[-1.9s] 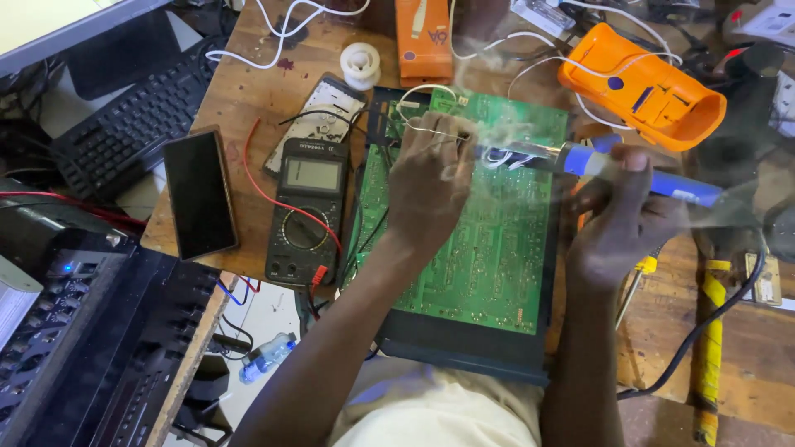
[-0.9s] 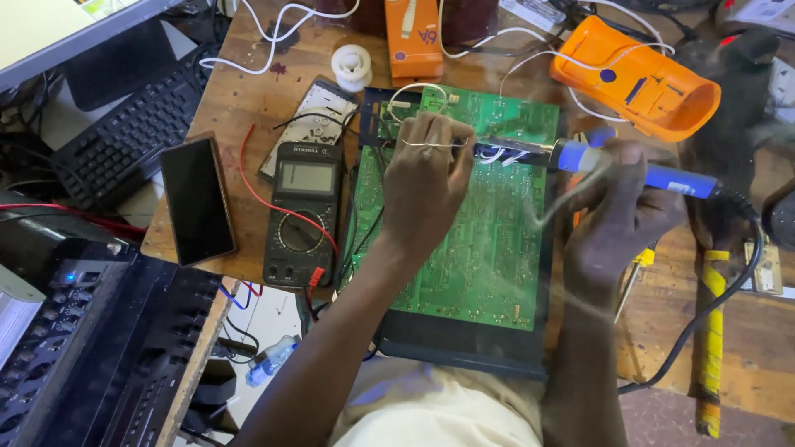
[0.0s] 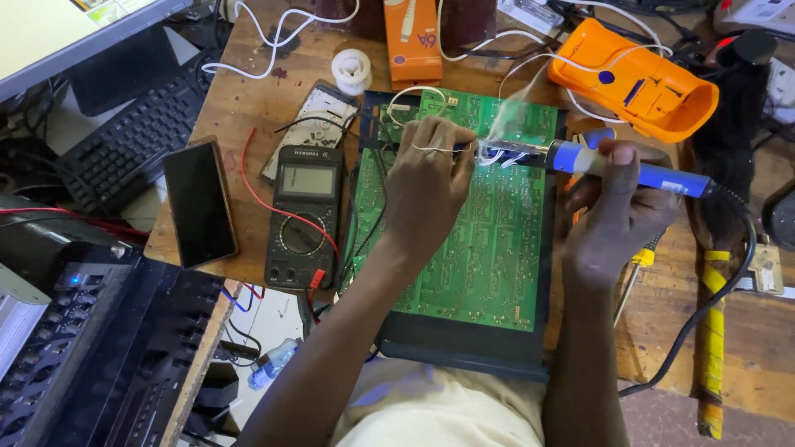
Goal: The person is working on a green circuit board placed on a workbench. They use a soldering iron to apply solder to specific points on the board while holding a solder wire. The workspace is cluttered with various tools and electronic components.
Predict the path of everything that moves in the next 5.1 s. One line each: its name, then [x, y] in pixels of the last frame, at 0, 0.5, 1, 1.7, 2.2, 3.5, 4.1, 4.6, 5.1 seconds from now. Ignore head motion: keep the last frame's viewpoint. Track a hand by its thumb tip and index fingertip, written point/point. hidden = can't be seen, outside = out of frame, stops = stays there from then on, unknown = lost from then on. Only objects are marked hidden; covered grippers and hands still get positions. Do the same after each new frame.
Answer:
blue soldering iron: [599, 164] [626, 167] [604, 164] [601, 165] [600, 164] [597, 163] [606, 164] [601, 163] [598, 165]
thin solder wire: [440, 150] [432, 148] [432, 138] [430, 140] [433, 127] [443, 126] [449, 126] stops
right hand: [631, 148]/[601, 157] [669, 153]/[628, 161] [639, 148]/[605, 158] [636, 150]/[609, 162] [635, 151]/[603, 159] [627, 148]/[604, 160] [641, 150]/[612, 164] [632, 147]/[615, 162] [630, 149]/[606, 160]

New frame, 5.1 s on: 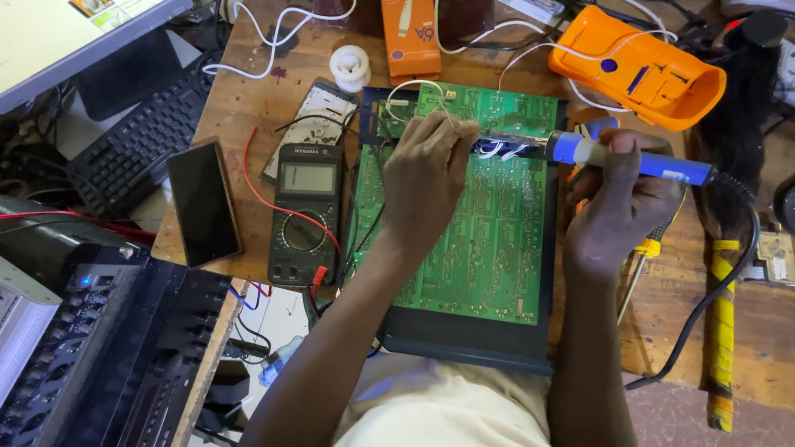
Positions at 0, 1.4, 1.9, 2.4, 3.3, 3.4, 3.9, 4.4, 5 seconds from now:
blue soldering iron: [599, 154] [604, 154] [601, 153] [606, 155] [602, 155] [602, 155] [602, 155] [607, 155] [617, 157]
thin solder wire: [448, 117] [434, 108] [428, 109] [432, 108] [440, 118] [439, 118] [440, 118] [444, 118] [432, 107]
left hand: [476, 132]/[469, 139] [457, 126]/[464, 126] [458, 129]/[459, 122] [464, 134]/[460, 128] [474, 133]/[475, 126] [475, 133]/[475, 126] [478, 134]/[479, 129] [480, 137]/[481, 130] [461, 128]/[461, 121]
right hand: [631, 137]/[607, 149] [638, 138]/[616, 150] [633, 137]/[610, 149] [641, 139]/[615, 152] [634, 135]/[610, 148] [634, 134]/[608, 146] [632, 137]/[605, 146] [639, 137]/[609, 149] [653, 141]/[610, 152]

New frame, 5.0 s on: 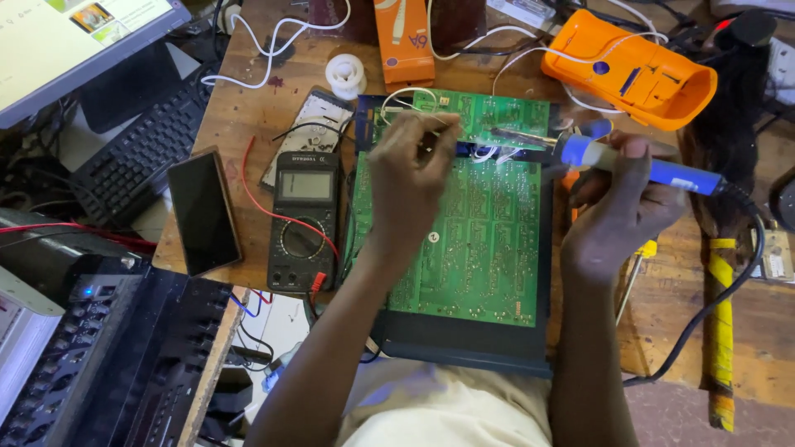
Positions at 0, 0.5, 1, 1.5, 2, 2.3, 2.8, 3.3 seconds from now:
blue soldering iron: [607, 158] [611, 162] [605, 159] [588, 172] [545, 235] [520, 231] [512, 231] [512, 233]
thin solder wire: [425, 113] [415, 155] [426, 150] [436, 179] hidden hidden hidden hidden
left hand: [454, 133]/[454, 126] [441, 178]/[442, 171] [453, 175]/[453, 174] [467, 190]/[459, 188] [453, 143]/[446, 84] [453, 147]/[443, 90] stops
right hand: [642, 141]/[601, 153] [645, 151]/[616, 161] [627, 143]/[600, 155] [601, 167]/[595, 173] [537, 236]/[560, 222] [506, 238]/[520, 229] [498, 234]/[511, 229] [499, 234]/[511, 228]

